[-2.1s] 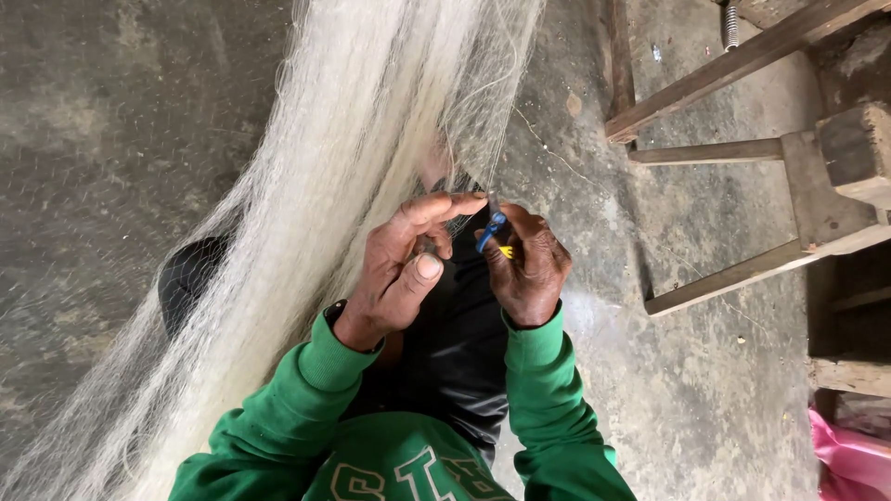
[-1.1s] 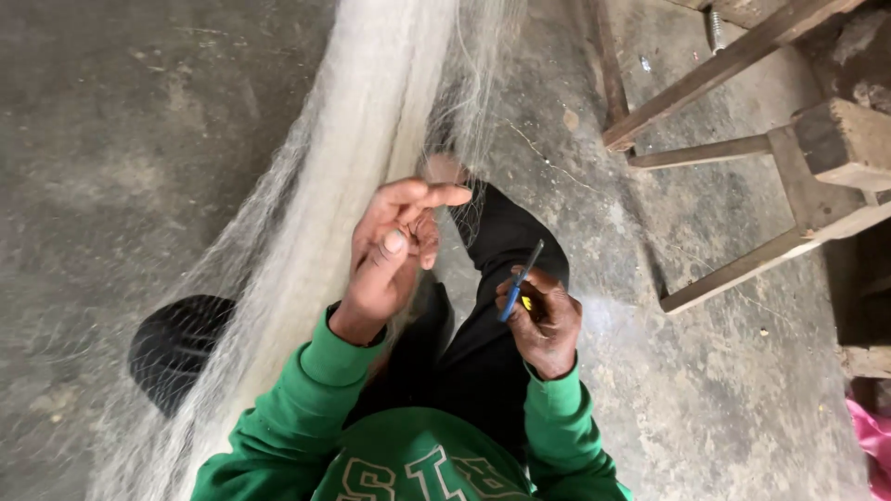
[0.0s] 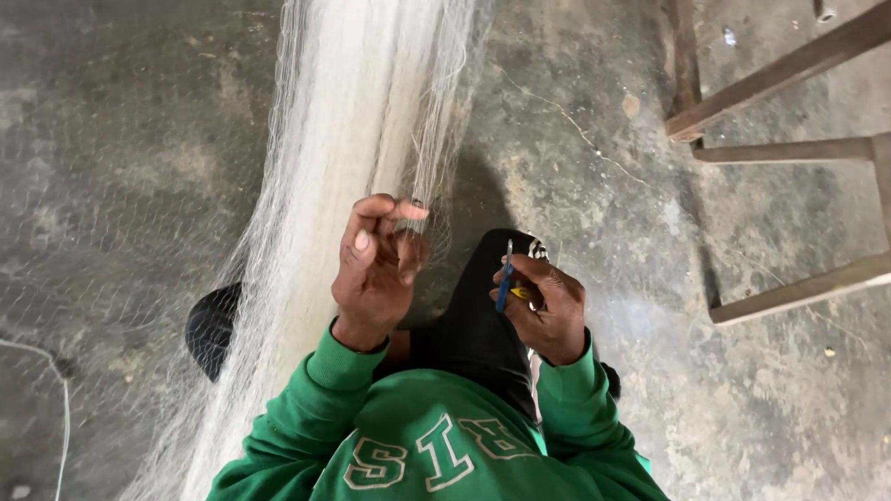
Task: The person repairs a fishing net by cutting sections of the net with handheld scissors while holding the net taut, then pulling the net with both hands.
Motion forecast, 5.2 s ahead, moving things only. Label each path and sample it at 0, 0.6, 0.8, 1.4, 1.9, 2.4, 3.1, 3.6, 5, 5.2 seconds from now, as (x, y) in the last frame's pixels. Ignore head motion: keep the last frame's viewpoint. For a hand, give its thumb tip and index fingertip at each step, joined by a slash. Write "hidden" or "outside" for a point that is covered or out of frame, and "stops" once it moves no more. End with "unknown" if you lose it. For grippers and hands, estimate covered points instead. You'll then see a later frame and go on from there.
blue-handled scissors: (505, 281) (458, 267) (455, 263) (458, 253) (470, 253) (472, 236) (440, 272) stops
yellow netting needle: (519, 292) (486, 285) (481, 286) (483, 279) (491, 286) (470, 247) (526, 221) (597, 190) (570, 184) (623, 194)
white fishing net: (334, 195) (351, 185) (354, 186) (356, 195) (348, 197) (360, 181) (339, 226) (335, 243) (324, 258) (334, 261)
left hand: (364, 235)/(387, 207) (323, 253)/(355, 216) (327, 264)/(359, 225) (336, 280)/(369, 233) (333, 268)/(368, 226) (301, 234)/(330, 203) (570, 292)/(568, 255) (596, 290)/(603, 255) (590, 284)/(580, 245) (390, 188)/(277, 132)
right hand: (494, 291)/(504, 264) (469, 278)/(477, 247) (466, 275)/(475, 243) (469, 272)/(485, 238) (484, 260)/(494, 238) (471, 251)/(477, 234) (544, 213)/(511, 216) (582, 184)/(577, 195) (543, 181)/(552, 187) (600, 188)/(609, 191)

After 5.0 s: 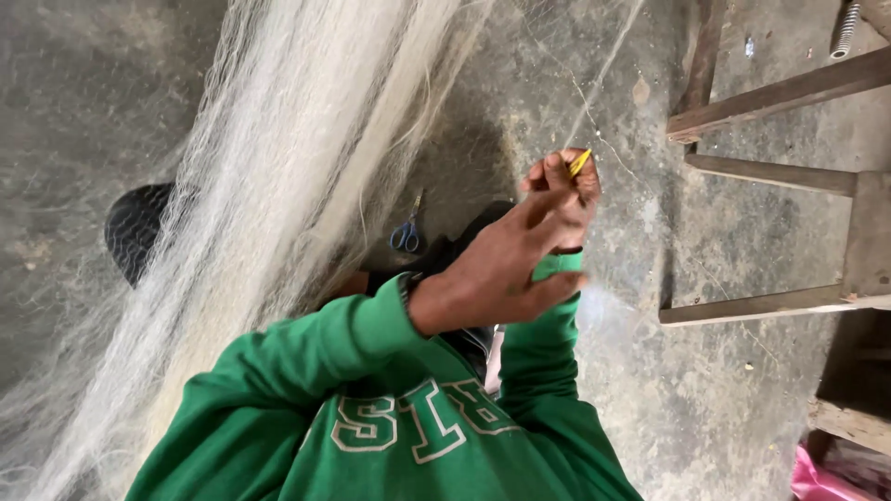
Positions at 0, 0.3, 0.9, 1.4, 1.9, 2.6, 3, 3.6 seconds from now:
yellow netting needle: (578, 164) (634, 188) (695, 214) (565, 190) (587, 209) (426, 199) stops
white fishing net: (285, 188) (297, 194) (224, 181) (206, 160) (285, 177) (269, 165) (273, 163) (306, 177)
left hand: (584, 277)/(583, 232) (380, 120)/(248, 9) (157, 82)/(140, 99) (314, 237)/(302, 207) (494, 264)/(503, 255) (442, 272)/(448, 270) (423, 264)/(431, 261) (476, 283)/(482, 285)
right hand: (549, 154)/(555, 163) (605, 176)/(614, 181) (670, 197)/(675, 204) (538, 176)/(543, 183) (567, 182)/(550, 192) (441, 111)/(435, 111) (488, 195)/(476, 185) (567, 291)/(539, 249)

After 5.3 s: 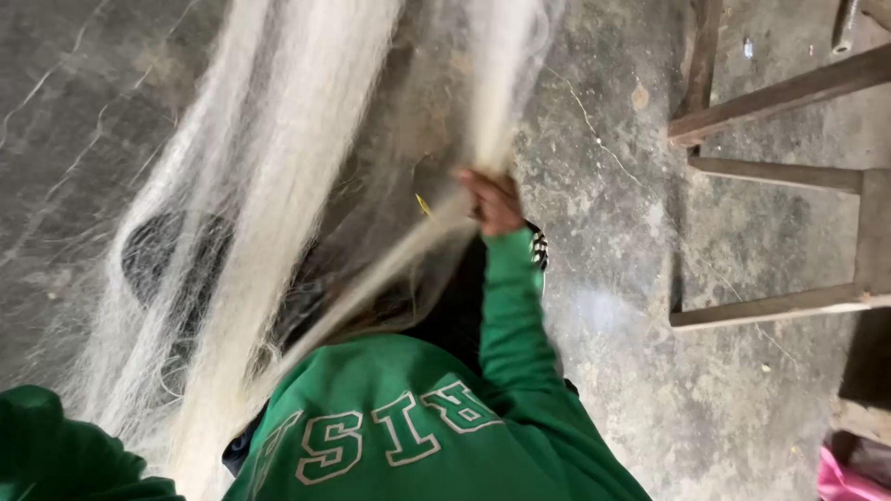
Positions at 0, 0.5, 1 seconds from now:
white fishing net: (285, 209) (307, 228) (319, 224)
right hand: (464, 181)/(465, 185) (599, 288)/(564, 267) (572, 311)/(562, 291)

